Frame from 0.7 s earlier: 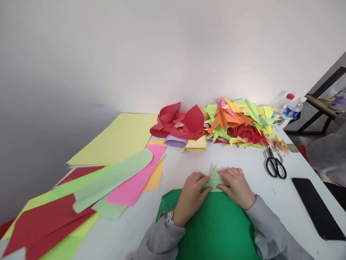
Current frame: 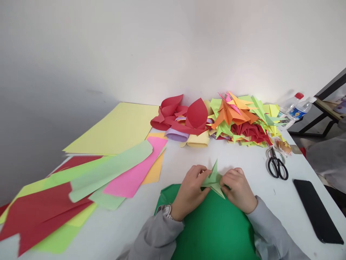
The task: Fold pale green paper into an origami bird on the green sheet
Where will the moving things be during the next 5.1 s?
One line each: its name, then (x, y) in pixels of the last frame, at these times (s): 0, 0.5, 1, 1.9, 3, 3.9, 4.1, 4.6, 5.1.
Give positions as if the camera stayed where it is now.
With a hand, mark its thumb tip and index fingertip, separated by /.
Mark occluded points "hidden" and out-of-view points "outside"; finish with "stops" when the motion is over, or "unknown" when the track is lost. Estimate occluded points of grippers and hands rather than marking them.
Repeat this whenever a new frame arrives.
pale green origami bird: (214, 181) (214, 176) (213, 175) (215, 175) (218, 186) (217, 183) (215, 187) (218, 193) (216, 196)
left hand: (207, 184)/(214, 174) (209, 184)/(215, 184) (208, 178)/(215, 170) (209, 175)/(209, 179) (200, 186)/(204, 189) (199, 181)/(201, 188) (197, 176)/(201, 179) (194, 178)/(199, 175) (212, 196)/(210, 199)
right hand: (223, 182)/(223, 188) (218, 183)/(218, 185) (219, 176)/(218, 176) (218, 178)/(219, 178) (227, 184)/(222, 187) (228, 188)/(222, 187) (223, 186)/(224, 189) (220, 191)/(224, 193) (220, 194)/(223, 199)

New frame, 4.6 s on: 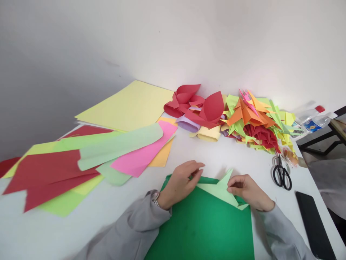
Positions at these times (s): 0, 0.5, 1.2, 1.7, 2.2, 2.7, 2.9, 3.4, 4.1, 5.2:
pale green origami bird: (222, 190) (219, 192) stops
left hand: (202, 170)/(206, 169) (215, 192)/(213, 195) (210, 199)/(207, 202) (209, 197)/(207, 201) (208, 198)/(206, 199) (208, 195)/(204, 201) (208, 198)/(202, 204) (206, 203)/(198, 207) (205, 203)/(199, 206) (197, 203)/(196, 202)
right hand: (224, 189)/(227, 191) (223, 192)/(226, 197) (223, 202)/(221, 203) (220, 199)/(219, 201) (220, 202)/(216, 199) (219, 197)/(217, 200) (219, 199)/(219, 203) (220, 208)/(217, 204) (221, 203)/(214, 199) (223, 210)/(215, 203)

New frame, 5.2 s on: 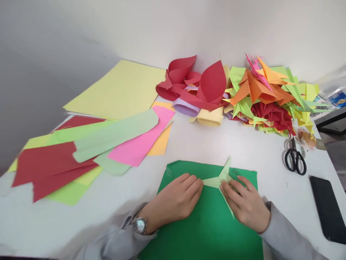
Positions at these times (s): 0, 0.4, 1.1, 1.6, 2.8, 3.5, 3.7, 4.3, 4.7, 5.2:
left hand: (200, 191)/(200, 189) (198, 191)/(196, 190) (211, 215)/(212, 193) (219, 224)/(210, 193) (225, 219)/(216, 185) (225, 209)/(217, 185) (229, 212)/(219, 185) (230, 207)/(221, 184) (229, 205)/(222, 184) (227, 204)/(222, 185)
right hand: (228, 197)/(219, 189) (227, 196)/(219, 189) (227, 197)/(219, 189) (228, 198)/(219, 191) (228, 197)/(219, 190) (228, 196)/(219, 189) (229, 199)/(220, 191) (232, 199)/(221, 189) (239, 197)/(228, 190) (237, 199)/(228, 191)

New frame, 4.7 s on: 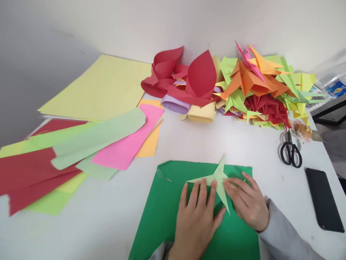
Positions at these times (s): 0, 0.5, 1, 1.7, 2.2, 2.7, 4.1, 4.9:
left hand: (224, 203)/(217, 182) (222, 202)/(216, 183) (225, 205)/(218, 182) (224, 204)/(217, 183) (224, 204)/(219, 183) (226, 206)/(226, 185) (224, 206)/(215, 183) (213, 204)/(200, 183)
right hand: (234, 194)/(223, 188) (232, 197)/(223, 188) (233, 194)/(224, 185) (236, 186)/(226, 182) (238, 189)/(226, 182) (241, 186)/(230, 178) (227, 196)/(219, 184) (220, 197)/(216, 182)

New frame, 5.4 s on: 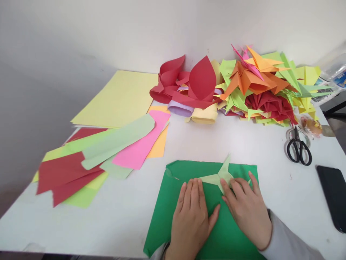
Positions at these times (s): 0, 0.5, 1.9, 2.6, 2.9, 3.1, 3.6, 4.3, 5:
pale green origami bird: (222, 177) (222, 178) (223, 176) (222, 177) (222, 178) (224, 177) (225, 175) (230, 184) (229, 188)
left hand: (216, 202)/(204, 178) (208, 201)/(188, 179) (229, 205)/(218, 180) (216, 202)/(203, 181) (215, 197)/(204, 182) (220, 183)/(213, 171) (221, 181)/(220, 173) (235, 193)/(229, 194) (224, 193)/(229, 189)
right hand: (225, 194)/(221, 181) (224, 194)/(221, 181) (225, 195)/(219, 180) (224, 192)/(221, 180) (225, 194)/(224, 182) (229, 193)/(226, 183) (235, 180)/(238, 179) (238, 188)/(235, 185) (236, 193)/(232, 192)

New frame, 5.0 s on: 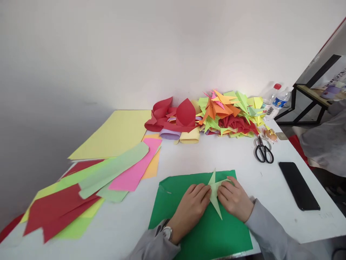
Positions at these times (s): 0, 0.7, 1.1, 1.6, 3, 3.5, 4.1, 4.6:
pale green origami bird: (214, 191) (212, 189) (211, 185) (212, 186) (214, 186) (216, 182) (214, 179) (215, 179)
left hand: (210, 196)/(214, 193) (209, 193)/(211, 194) (210, 191)/(209, 194) (209, 192)/(206, 198) (213, 192)/(214, 194) (214, 185)/(212, 188) (210, 182)/(211, 176) (209, 182)/(208, 177)
right hand: (218, 193)/(217, 195) (216, 192)/(214, 192) (214, 189)/(216, 191) (215, 190)/(216, 192) (218, 188)/(221, 189) (223, 186)/(221, 190) (214, 185)/(215, 188) (209, 187)/(217, 189)

